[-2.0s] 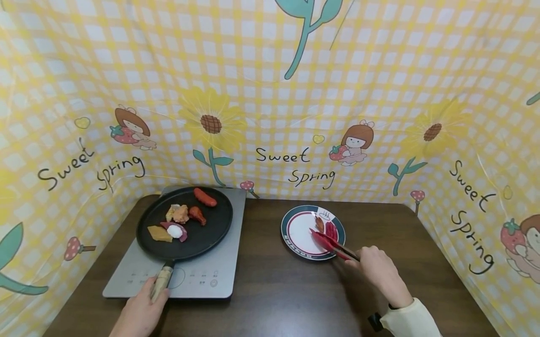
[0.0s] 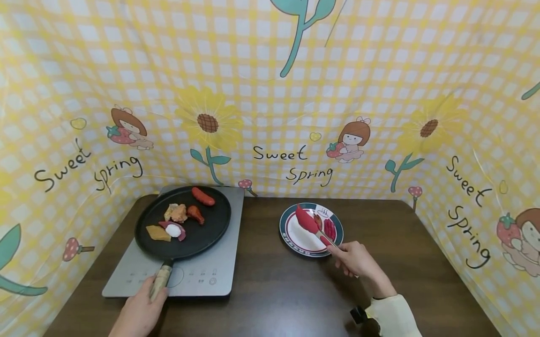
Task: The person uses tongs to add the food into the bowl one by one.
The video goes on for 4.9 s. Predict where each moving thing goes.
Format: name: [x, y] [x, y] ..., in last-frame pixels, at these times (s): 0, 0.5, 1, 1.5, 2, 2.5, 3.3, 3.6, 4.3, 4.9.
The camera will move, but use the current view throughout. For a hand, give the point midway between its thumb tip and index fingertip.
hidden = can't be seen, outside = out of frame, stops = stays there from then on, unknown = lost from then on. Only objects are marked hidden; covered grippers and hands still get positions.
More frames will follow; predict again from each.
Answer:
red-tipped tongs: [324, 239] [316, 237] [299, 232] [276, 229] [252, 230] [241, 227] [229, 225] [227, 224] [222, 218] [221, 214]
orange-brown chicken piece: [300, 210] [290, 206] [272, 203] [247, 203] [224, 206] [213, 209] [205, 211] [204, 209] [201, 205] [201, 201]
right hand: [322, 256] [312, 252] [297, 248] [277, 244] [254, 245] [243, 244] [232, 239] [230, 237] [226, 231] [224, 226]

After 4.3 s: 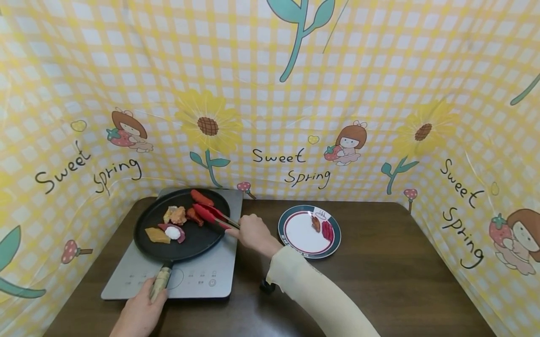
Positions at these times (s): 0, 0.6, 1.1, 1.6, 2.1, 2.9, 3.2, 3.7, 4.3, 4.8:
red-tipped tongs: [222, 220] [220, 216] [219, 213] [218, 215] [219, 210] [255, 212] [283, 214] [317, 227] [327, 231] [328, 237]
right hand: [225, 233] [223, 227] [221, 225] [220, 226] [223, 224] [258, 227] [284, 231] [316, 243] [325, 248] [325, 251]

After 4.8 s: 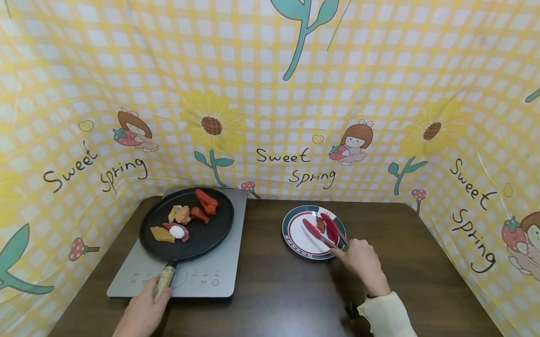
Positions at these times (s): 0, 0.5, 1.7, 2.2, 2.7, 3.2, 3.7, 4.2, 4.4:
red-tipped tongs: [332, 238] [332, 239] [327, 241] [324, 240] [324, 238] [324, 238] [316, 242] [293, 239] [287, 238]
dark brown chicken wing: [321, 225] [321, 225] [308, 226] hidden hidden hidden hidden hidden hidden
right hand: [329, 252] [330, 255] [325, 257] [322, 258] [321, 253] [319, 254] [311, 256] [289, 251] [282, 249]

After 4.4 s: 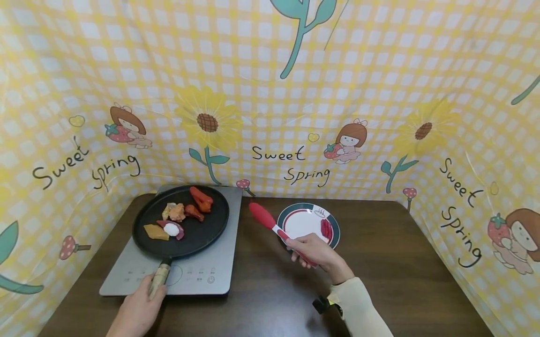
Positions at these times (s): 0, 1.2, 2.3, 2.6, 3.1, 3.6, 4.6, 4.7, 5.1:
red-tipped tongs: [283, 235] [243, 221] [217, 228] [212, 225] [208, 223] [208, 222] [231, 215] [236, 214] [255, 212]
right hand: [278, 246] [243, 236] [221, 242] [217, 239] [213, 236] [213, 235] [237, 229] [242, 228] [260, 225]

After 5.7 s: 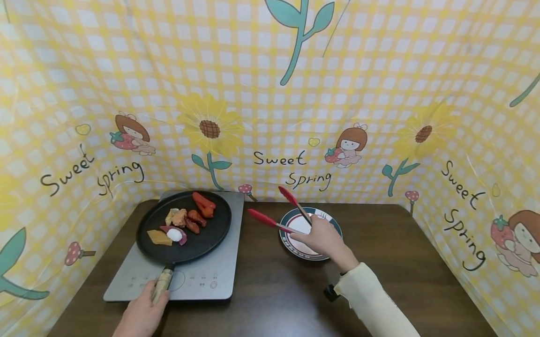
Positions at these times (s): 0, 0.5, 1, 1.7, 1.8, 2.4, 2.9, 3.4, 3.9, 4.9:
red-tipped tongs: [290, 218] [311, 224] [327, 234] [345, 245] [346, 246] [341, 246] [342, 244] [340, 248] [338, 248] [334, 243]
red meat slice: [328, 232] [328, 232] [328, 232] [328, 232] [328, 232] [328, 232] [328, 232] [324, 236] [320, 236] [312, 226]
right hand: [290, 229] [310, 232] [325, 241] [343, 258] [345, 259] [342, 260] [342, 259] [340, 260] [339, 260] [328, 255]

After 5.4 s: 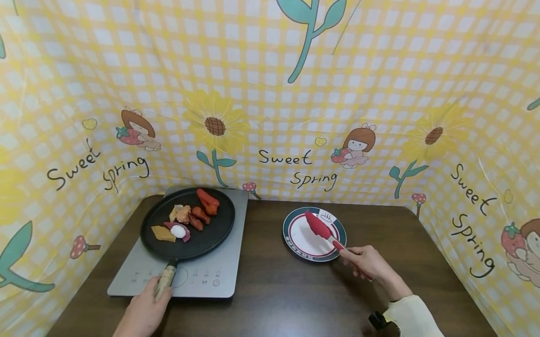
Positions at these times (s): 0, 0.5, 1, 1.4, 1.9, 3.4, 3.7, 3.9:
red-tipped tongs: [337, 243] [331, 240] [320, 235] [303, 231] [282, 232] [240, 229] [237, 229] [234, 227]
red meat slice: [314, 221] [308, 216] [295, 209] [278, 207] [255, 210] [211, 213] [206, 213] [204, 211]
right hand: [331, 256] [324, 249] [311, 243] [296, 240] [276, 241] [239, 241] [236, 239] [233, 238]

